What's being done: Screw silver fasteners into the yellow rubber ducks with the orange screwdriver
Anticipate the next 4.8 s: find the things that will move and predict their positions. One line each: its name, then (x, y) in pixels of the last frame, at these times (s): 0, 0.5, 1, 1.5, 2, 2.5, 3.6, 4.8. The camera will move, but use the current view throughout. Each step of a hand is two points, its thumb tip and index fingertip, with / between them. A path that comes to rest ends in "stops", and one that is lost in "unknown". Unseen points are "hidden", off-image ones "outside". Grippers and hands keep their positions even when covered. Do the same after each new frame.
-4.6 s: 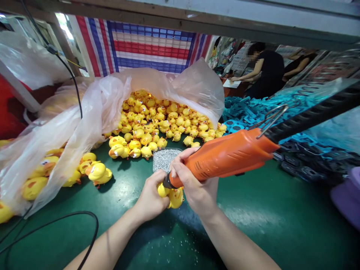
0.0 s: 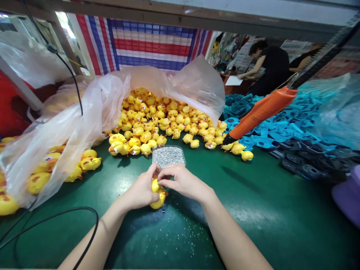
yellow rubber duck: (158, 194) (162, 182) (174, 150) (166, 148) (170, 150) (177, 155) (165, 174) (162, 174)
left hand: (155, 195)/(162, 179) (159, 184)/(156, 171) (168, 152)/(172, 152) (158, 151)/(169, 152) (159, 151)/(170, 154) (168, 149)/(165, 150) (166, 181)/(161, 171) (159, 180)/(156, 167)
right hand: (159, 183)/(156, 186) (169, 162)/(166, 160) unknown

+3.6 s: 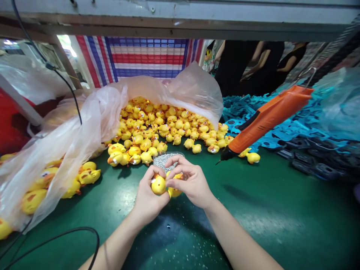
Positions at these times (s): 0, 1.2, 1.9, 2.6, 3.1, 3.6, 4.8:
orange electric screwdriver: (267, 121) (267, 121) (267, 121) (267, 121) (267, 121) (252, 133) (252, 177)
yellow rubber duck: (165, 185) (162, 184) (158, 181) (155, 189) (159, 198) (172, 206) (177, 213)
left hand: (168, 193)/(162, 181) (161, 191)/(157, 177) (156, 187)/(152, 174) (155, 195)/(150, 181) (161, 204)/(157, 189) (168, 215)/(166, 197) (177, 221)/(171, 202)
right hand: (163, 182)/(166, 182) (170, 165)/(171, 166) (173, 163)/(172, 159) (158, 190)/(160, 183) (158, 203)/(165, 196) (232, 149)/(239, 135) (190, 186)/(199, 167)

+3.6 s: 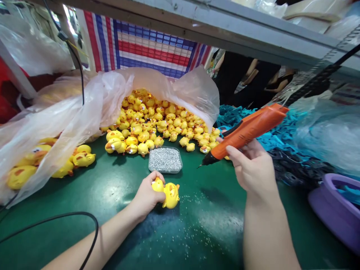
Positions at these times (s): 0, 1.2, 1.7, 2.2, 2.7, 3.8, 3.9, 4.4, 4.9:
orange electric screwdriver: (247, 133) (250, 158) (222, 164) (267, 164) (245, 172) (277, 122) stops
yellow rubber duck: (166, 192) (171, 198) (168, 208) (166, 196) (163, 195) hidden hidden hidden hidden
yellow rubber duck: (115, 141) (115, 141) (115, 141) (115, 141) (115, 141) (115, 141) (115, 141) (118, 138) (158, 180)
left hand: (162, 199)/(162, 184) (170, 205)/(166, 188) (171, 211)/(173, 190) (162, 201)/(162, 188) (161, 200)/(161, 186) (112, 210)/(108, 209) (120, 177)/(118, 170) (126, 145)/(121, 136) (155, 188)/(155, 177)
right hand: (229, 145)/(235, 135) (195, 167)/(204, 153) (176, 176)/(185, 164) (216, 169)/(219, 156) (194, 182)/(200, 168) (186, 156)/(185, 151) (175, 161)/(173, 160) (173, 153)/(171, 155) (167, 156)/(167, 158)

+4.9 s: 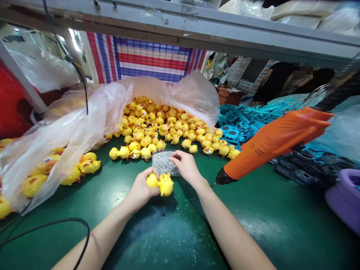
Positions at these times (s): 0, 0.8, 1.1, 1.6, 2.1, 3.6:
orange electric screwdriver: (273, 143) (273, 143) (273, 143) (273, 143) (257, 128) (221, 164)
yellow rubber duck: (161, 184) (161, 186) (151, 175) (149, 174) (164, 185) (170, 209)
left hand: (158, 191)/(157, 180) (160, 193)/(156, 178) (153, 183)/(146, 170) (151, 182)/(144, 171) (161, 194)/(156, 181) (167, 216)/(173, 203)
right hand: (169, 159)/(168, 161) (156, 176)/(157, 177) (161, 170)/(159, 172) (156, 175)/(156, 174) (252, 120)/(263, 109) (197, 181)/(183, 165)

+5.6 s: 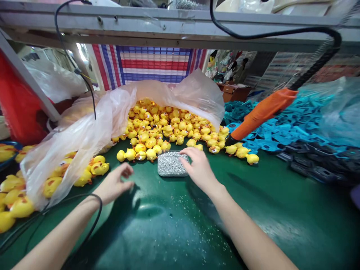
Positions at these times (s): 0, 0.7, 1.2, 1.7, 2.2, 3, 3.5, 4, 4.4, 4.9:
orange electric screwdriver: (263, 114) (263, 114) (263, 114) (263, 114) (263, 114) (263, 114) (263, 114) (266, 131) (250, 140) (220, 153)
yellow rubber duck: (126, 155) (127, 158) (162, 180) (163, 190) (164, 188) (157, 180) (156, 181) (164, 187) (171, 199) (172, 202)
right hand: (182, 158)/(181, 156) (172, 155)/(170, 156) (164, 171)/(163, 172) (165, 188)/(168, 184) (166, 176)/(168, 173) (170, 163)/(168, 164) (162, 187)/(164, 188) (236, 135)/(246, 121) (205, 172)/(200, 150) (167, 171)/(179, 159)

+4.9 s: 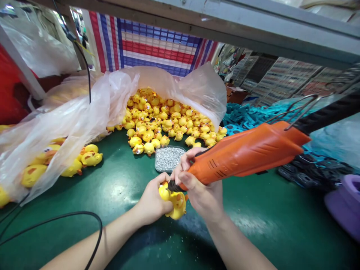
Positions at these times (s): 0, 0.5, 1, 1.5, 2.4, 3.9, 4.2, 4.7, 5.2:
orange electric screwdriver: (242, 155) (247, 164) (284, 173) (273, 197) (292, 127) (292, 127) (292, 127) (292, 127) (293, 147)
yellow rubber duck: (173, 201) (173, 209) (168, 193) (163, 196) hidden hidden hidden hidden hidden
yellow rubber duck: (137, 146) (137, 146) (137, 146) (137, 146) (137, 146) (163, 175) (159, 168) (162, 171) (165, 176)
left hand: (171, 206)/(171, 188) (170, 213)/(172, 194) (163, 198)/(163, 184) (165, 199)/(162, 186) (119, 224)/(121, 217) (156, 181)/(162, 172) (156, 174)/(157, 167) (158, 177)/(164, 174) (160, 183)/(160, 174)
right hand: (178, 171)/(190, 157) (171, 174)/(183, 163) (212, 178)/(221, 158) (182, 189)/(196, 182) (191, 148)/(190, 142) (162, 166)/(160, 167) (167, 164)/(167, 170) (166, 171)/(170, 178) (260, 147)/(251, 129)

